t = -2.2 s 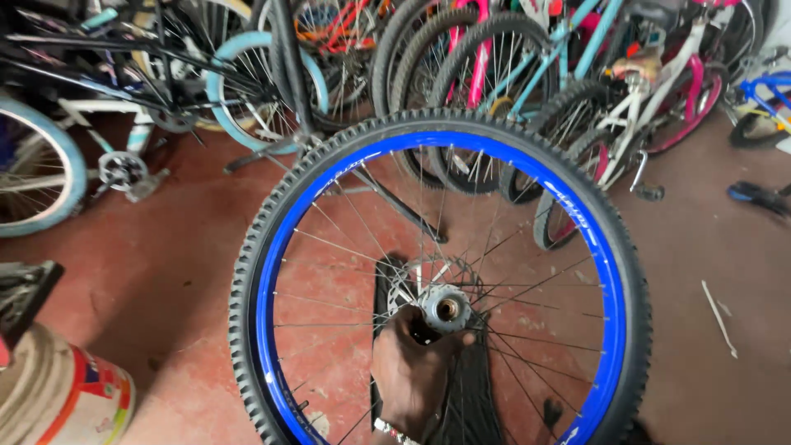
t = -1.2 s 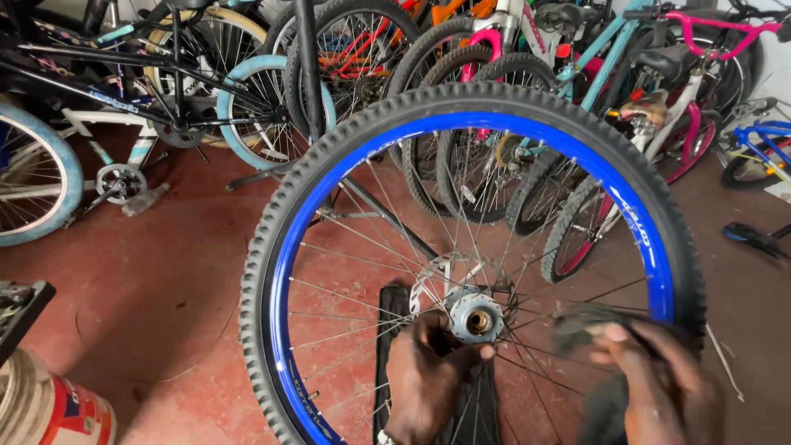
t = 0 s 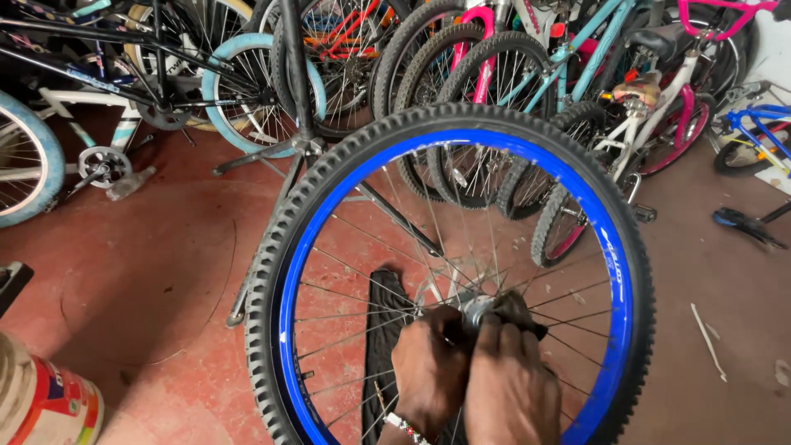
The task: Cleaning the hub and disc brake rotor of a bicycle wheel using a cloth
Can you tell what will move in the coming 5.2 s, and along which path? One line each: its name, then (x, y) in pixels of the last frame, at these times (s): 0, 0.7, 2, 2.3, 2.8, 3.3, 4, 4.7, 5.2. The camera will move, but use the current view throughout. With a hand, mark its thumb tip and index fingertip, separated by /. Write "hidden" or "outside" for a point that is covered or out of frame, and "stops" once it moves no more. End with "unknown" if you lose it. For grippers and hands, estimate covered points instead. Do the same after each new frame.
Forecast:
dark grey cleaning rag: (513, 315) (511, 335) (472, 342) (516, 360) (494, 361) (479, 362) (488, 345) (517, 359) (530, 387)
left hand: (463, 339)/(464, 329) (464, 338)/(455, 321) (442, 346)/(456, 337) (439, 342)/(449, 320) (453, 348)/(463, 329) (455, 345)/(460, 326) (466, 352)/(473, 336) (464, 338)/(461, 331) (462, 337)/(460, 331)
right hand: (491, 352)/(496, 330) (512, 333)/(520, 315) (499, 353)/(480, 315) (537, 328)/(521, 324) (486, 333)/(501, 316) (500, 331)/(501, 331) (507, 333)/(492, 345) (530, 327)/(509, 312) (555, 298)/(534, 283)

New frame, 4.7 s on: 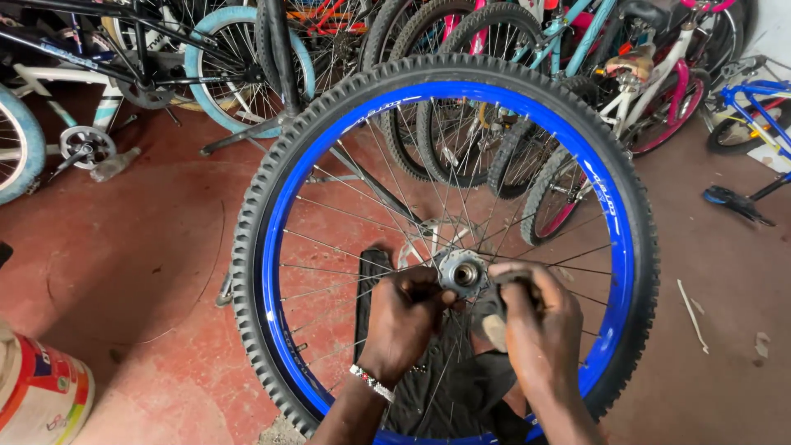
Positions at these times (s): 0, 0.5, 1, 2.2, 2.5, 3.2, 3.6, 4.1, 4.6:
blue-rimmed bicycle wheel: (452, 266) (447, 266) (440, 274) (433, 273) (438, 268) (438, 274) (442, 263) (437, 262) (434, 257)
dark grey cleaning rag: (497, 319) (509, 345) (492, 310) (471, 297) (488, 311) (489, 306) (483, 330) (465, 350) (468, 339)
left hand: (447, 301)/(444, 295) (445, 300)/(443, 295) (448, 300)/(444, 292) (443, 311)/(449, 308) (444, 313)/(452, 316) (453, 310)/(452, 312) (452, 316)/(453, 314) (445, 315)/(447, 311) (440, 316)/(447, 308)
right hand: (510, 288)/(491, 274) (535, 259)/(515, 246) (475, 294)/(477, 277) (471, 308)/(465, 284) (485, 301)/(486, 286) (480, 303)/(478, 282) (484, 293)/(500, 292) (479, 293)/(479, 320) (481, 288)/(473, 296)

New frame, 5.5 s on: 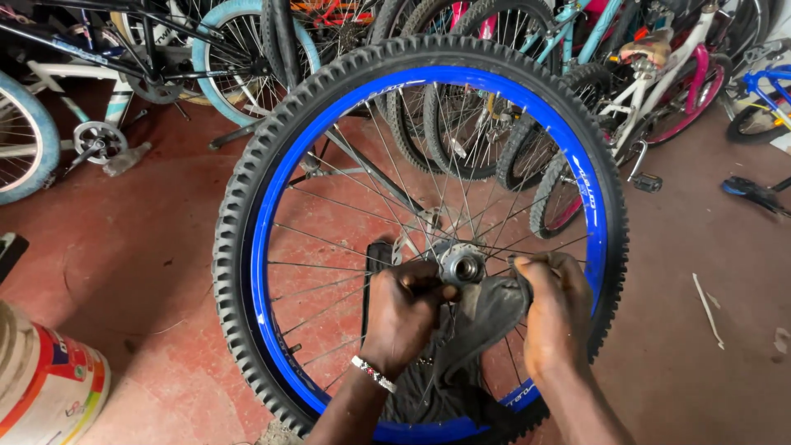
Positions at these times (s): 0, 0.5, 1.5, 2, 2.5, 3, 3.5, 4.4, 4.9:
dark grey cleaning rag: (484, 315) (473, 321) (489, 309) (505, 290) (476, 299) (472, 302) (462, 306) (472, 274) (474, 284)
left hand: (439, 296)/(451, 281) (442, 296)/(443, 294) (448, 299)/(449, 293) (451, 294)/(453, 287) (450, 303)/(448, 304) (449, 303)/(453, 297) (435, 299)/(448, 292) (442, 297)/(460, 294) (446, 294)/(443, 302)
right hand: (530, 267)/(525, 262) (473, 291)/(469, 271) (502, 259)/(507, 269) (542, 265)/(530, 255) (493, 287)/(480, 268) (489, 282)/(481, 270) (470, 295)/(455, 277) (485, 267)/(488, 256) (484, 300)/(475, 280)

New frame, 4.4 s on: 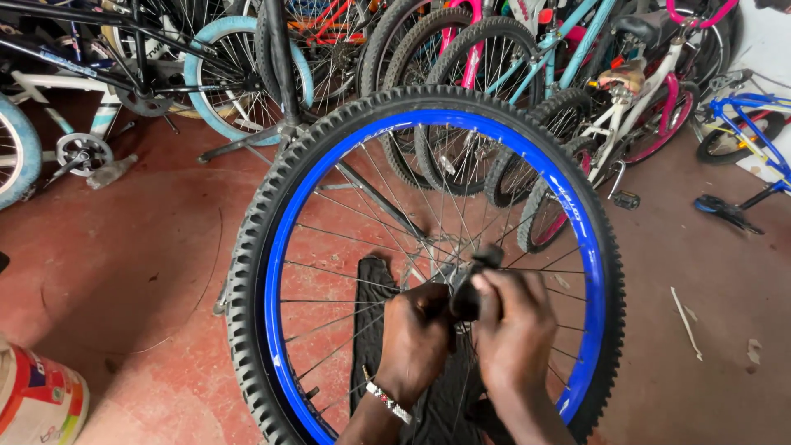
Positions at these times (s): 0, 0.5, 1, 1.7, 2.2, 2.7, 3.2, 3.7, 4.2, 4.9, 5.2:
blue-rimmed bicycle wheel: (440, 282) (436, 281) (436, 280) (439, 286) (440, 281) (426, 267) (435, 280) (440, 274) (432, 278) (424, 284) (433, 284)
dark grey cleaning rag: (470, 294) (471, 304) (473, 307) (465, 309) (462, 315) (454, 339) (499, 329) (450, 305) (442, 312) (452, 291) (457, 332)
left hand: (440, 317)/(458, 314) (444, 314)/(441, 322) (443, 318)/(450, 312) (449, 297)/(444, 329) (445, 307)/(446, 307) (446, 310)/(446, 307) (428, 298)/(431, 295) (437, 302)/(435, 303) (427, 315)/(437, 307) (420, 313)/(432, 299) (433, 311)/(433, 314)
right hand: (482, 288)/(485, 276) (481, 320)/(472, 300) (466, 318)/(471, 296) (486, 301)/(481, 303) (477, 302)/(473, 278) (469, 298)/(475, 305) (524, 291)/(529, 284) (457, 310)/(450, 279) (448, 307)/(455, 298) (450, 305)/(457, 297) (456, 309)/(456, 295)

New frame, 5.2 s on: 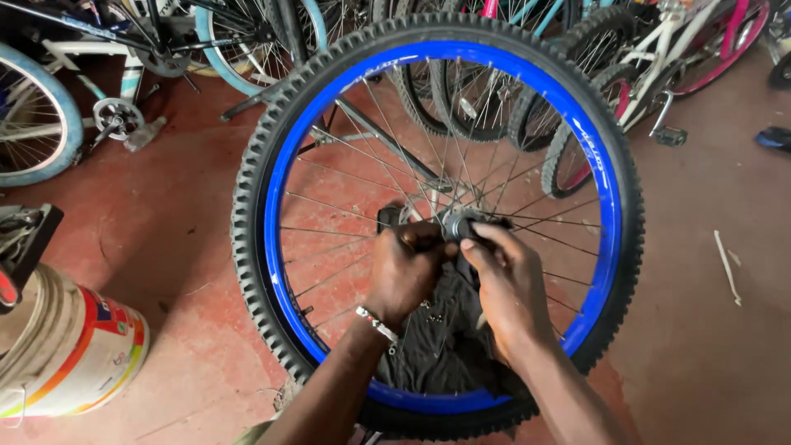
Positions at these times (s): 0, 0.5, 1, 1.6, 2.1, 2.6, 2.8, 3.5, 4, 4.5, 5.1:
dark grey cleaning rag: (470, 272) (460, 250) (479, 275) (480, 279) (507, 276) (499, 245) (489, 253) (504, 267) (494, 252) (484, 296) (487, 304)
left hand: (445, 252)/(445, 255) (448, 249)/(441, 264) (445, 254)/(444, 265) (449, 258)/(443, 263) (449, 248)/(443, 245) (461, 247)/(454, 246) (461, 254)/(457, 257) (458, 253)/(451, 261) (466, 257)/(456, 271) (464, 260)/(450, 279) (463, 263)/(462, 272)
right hand: (468, 248)/(469, 235) (453, 254)/(472, 237) (472, 250)/(472, 240) (480, 249)/(473, 240) (491, 230)/(494, 236) (480, 232)/(486, 219) (471, 235)/(476, 226) (499, 239)/(501, 234) (483, 243)/(482, 233) (488, 252)/(507, 248) (485, 251)/(499, 275)

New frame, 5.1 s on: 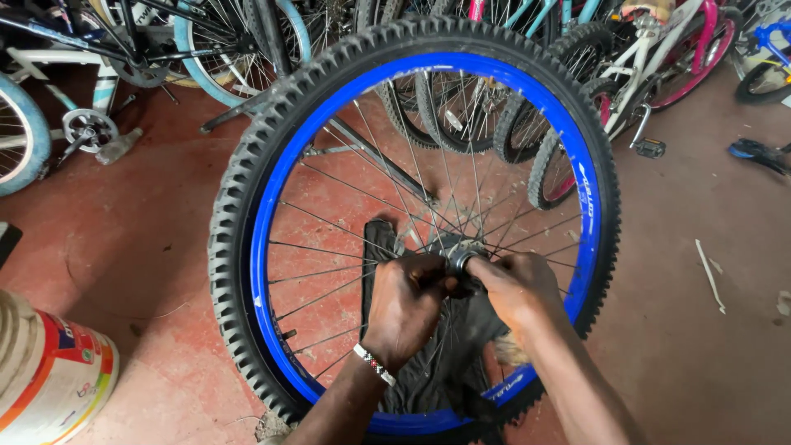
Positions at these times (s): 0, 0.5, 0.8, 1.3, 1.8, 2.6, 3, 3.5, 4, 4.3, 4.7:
blue-rimmed bicycle wheel: (433, 247) (439, 265) (448, 255) (445, 254) (437, 263) (466, 269) (475, 270) (405, 248) (461, 243) (483, 241) (490, 228)
dark grey cleaning rag: (476, 321) (533, 284) (484, 224) (472, 255) (468, 257) (617, 320) (542, 314) (488, 310) (524, 308) (544, 307) (533, 312)
left hand: (451, 281)/(450, 290) (442, 252)/(445, 286) (409, 204)/(446, 276) (389, 201)/(423, 272) (417, 216)/(417, 277) (412, 239)/(425, 248) (406, 248)/(416, 253) (425, 270)/(445, 282) (252, 228)/(267, 238) (430, 246)/(427, 205) (441, 304)/(427, 281)
right hand: (473, 266)/(488, 291) (573, 208)/(579, 210) (476, 170)/(512, 129) (505, 105)/(531, 78) (496, 159)/(485, 170) (711, 355)/(695, 315) (690, 378)/(706, 375) (643, 386)/(650, 384) unknown

